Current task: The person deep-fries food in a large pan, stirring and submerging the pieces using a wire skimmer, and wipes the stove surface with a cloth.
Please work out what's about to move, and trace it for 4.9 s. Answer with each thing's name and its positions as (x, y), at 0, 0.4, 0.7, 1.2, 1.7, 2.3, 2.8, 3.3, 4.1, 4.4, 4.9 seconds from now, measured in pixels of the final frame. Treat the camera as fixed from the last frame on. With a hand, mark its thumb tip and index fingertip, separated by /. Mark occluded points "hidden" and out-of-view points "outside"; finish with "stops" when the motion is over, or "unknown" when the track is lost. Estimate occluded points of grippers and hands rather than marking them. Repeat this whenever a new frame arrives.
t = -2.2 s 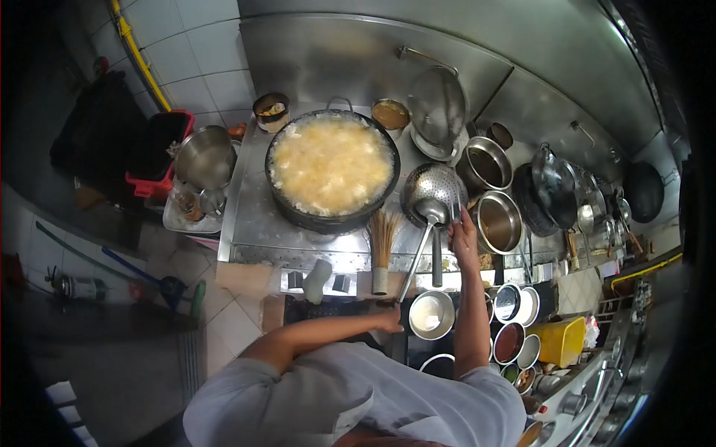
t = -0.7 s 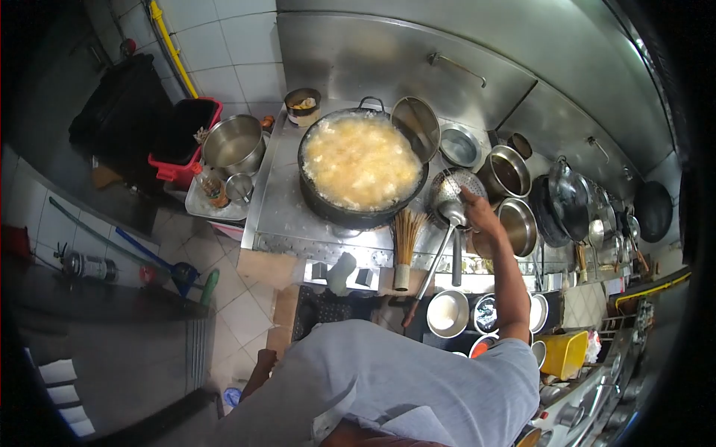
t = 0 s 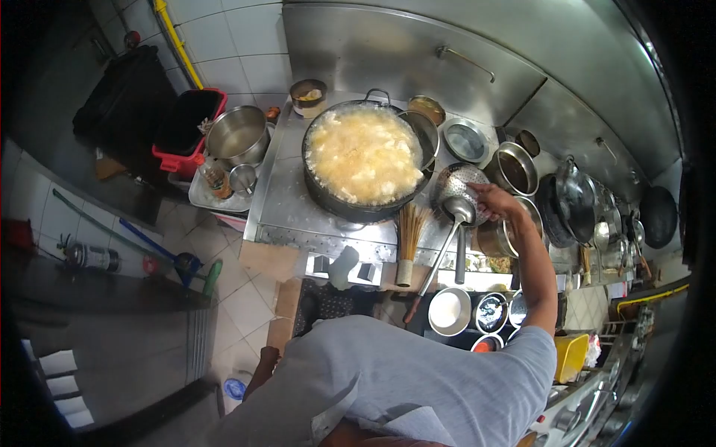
wire mesh skimmer: (418, 140) (417, 149) (414, 151) (407, 153) (401, 150) (416, 146) (415, 137) (412, 133) (421, 112) (393, 115) (429, 107)
right hand: (479, 200)/(469, 185) (469, 211)/(458, 197) (463, 210)/(451, 198) (450, 213)/(440, 200) (441, 223)/(433, 209) (455, 229)/(451, 213) (448, 220)/(449, 203) (448, 227)/(450, 205) (449, 222)/(454, 200) (424, 218)/(428, 196) (466, 214)/(470, 191)

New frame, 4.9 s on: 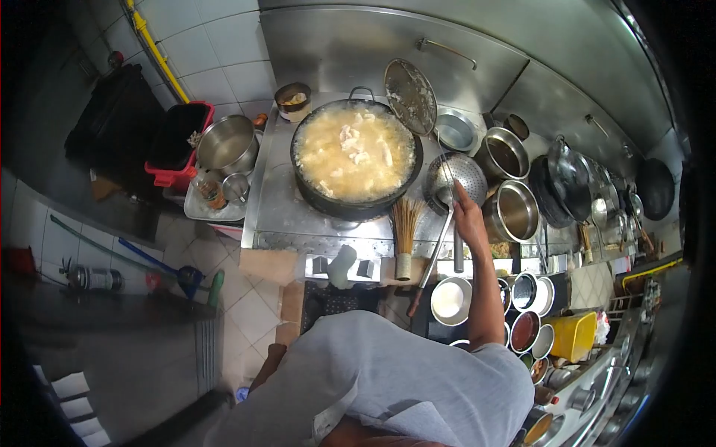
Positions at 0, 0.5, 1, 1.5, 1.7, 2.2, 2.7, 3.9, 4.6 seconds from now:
wire mesh skimmer: (411, 99) (403, 103) (422, 124) (421, 133) (421, 150) (422, 132) (376, 107) (326, 119) (334, 122)
right hand: (458, 202)/(459, 179) (468, 174)/(464, 155) (469, 205)/(467, 192) (434, 232)/(440, 213) (411, 243)/(421, 226) (422, 237)/(430, 220) (405, 206)/(410, 189) (432, 139)/(409, 126) (431, 129)/(411, 118)

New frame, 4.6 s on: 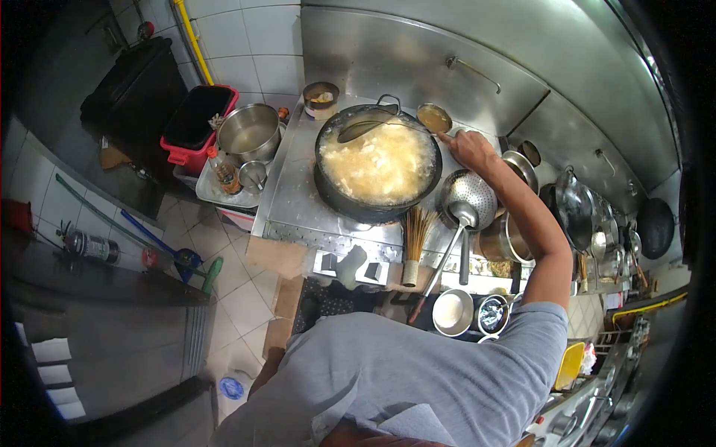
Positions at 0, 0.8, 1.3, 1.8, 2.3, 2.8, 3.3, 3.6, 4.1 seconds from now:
wire mesh skimmer: (368, 123) (387, 126) (402, 118) (372, 144) (433, 114) (426, 122) (421, 135) (416, 145) (415, 155)
left hand: (285, 352)/(283, 351) (282, 348)/(279, 347) (282, 339)/(281, 339) (282, 336)/(279, 335) (282, 343)/(279, 341) (289, 347)/(287, 347) (293, 356)/(290, 351) stops
right hand: (458, 143)/(440, 131) (475, 174)/(461, 161) (495, 200)/(485, 180) (455, 245)/(451, 225) (493, 191)/(487, 167) (497, 170)/(488, 157) (489, 180)/(478, 169) (480, 188)/(468, 177) (466, 196)/(455, 187)

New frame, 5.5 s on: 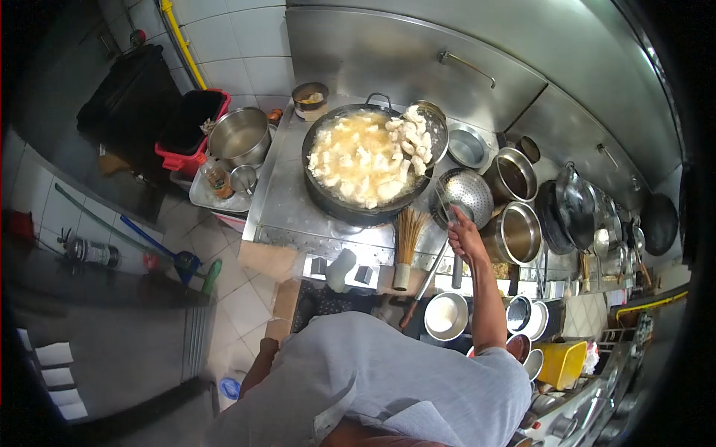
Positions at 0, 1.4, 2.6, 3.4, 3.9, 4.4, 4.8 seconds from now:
wire mesh skimmer: (421, 136) (430, 120) (436, 120) (301, 100) (356, 93) (398, 137) (384, 108)
left hand: (277, 348)/(275, 346) (277, 347)/(274, 344) (275, 341)/(274, 340) (283, 352)/(281, 352) (279, 350)/(276, 348) (275, 328)/(272, 328) (279, 335)/(275, 335)
right hand: (451, 225)/(453, 207) (453, 223)/(459, 201) (446, 232)/(453, 214) (367, 130)/(354, 113) (425, 197)/(422, 168) (438, 251)/(440, 223) (450, 189)/(442, 165)

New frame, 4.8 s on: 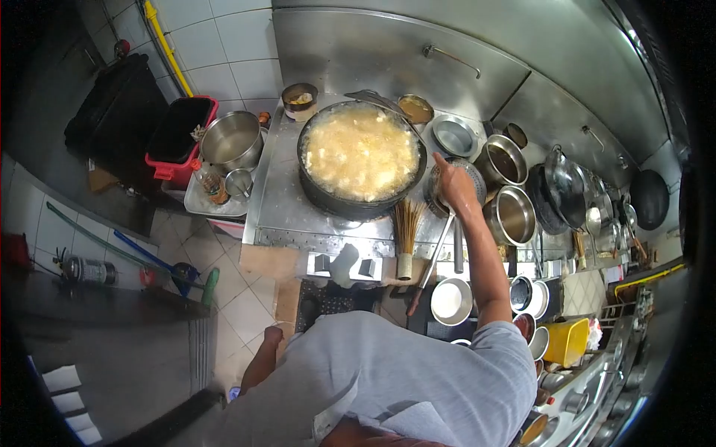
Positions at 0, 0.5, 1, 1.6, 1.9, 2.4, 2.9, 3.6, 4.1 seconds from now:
wire mesh skimmer: (379, 102) (392, 118) (332, 147) (323, 146) (321, 136) (346, 137) (347, 148) (342, 155) (341, 152)
right hand: (448, 176)/(439, 154) (491, 176)/(473, 156) (454, 223)/(442, 201) (398, 246)/(390, 222) (378, 236)/(374, 212) (419, 245)/(416, 221) (408, 256)/(406, 234) (393, 253)/(393, 234) (400, 241)/(398, 223)

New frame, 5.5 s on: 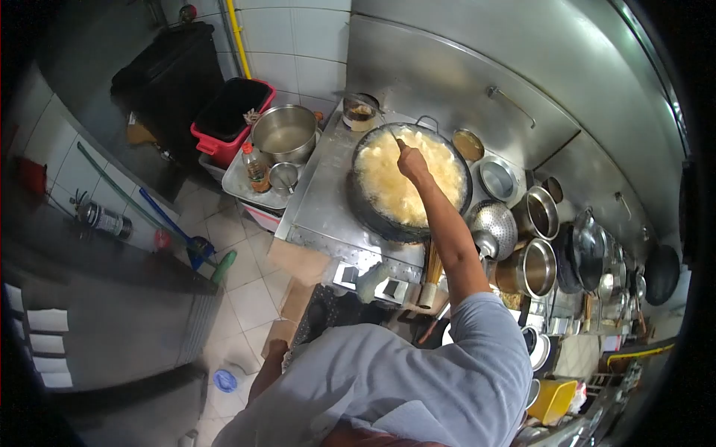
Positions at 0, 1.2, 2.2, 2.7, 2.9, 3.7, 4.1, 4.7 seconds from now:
wire mesh skimmer: (364, 113) (462, 156) (445, 183) (442, 180) (444, 178) (474, 167) (468, 166) (479, 162)
right hand: (407, 156)/(402, 140) (518, 206)/(511, 197) (491, 230)/(482, 219) (478, 241)/(470, 230) (479, 247)/(472, 234) (491, 247)/(493, 231) (481, 249)/(485, 232) (488, 255)/(492, 237)

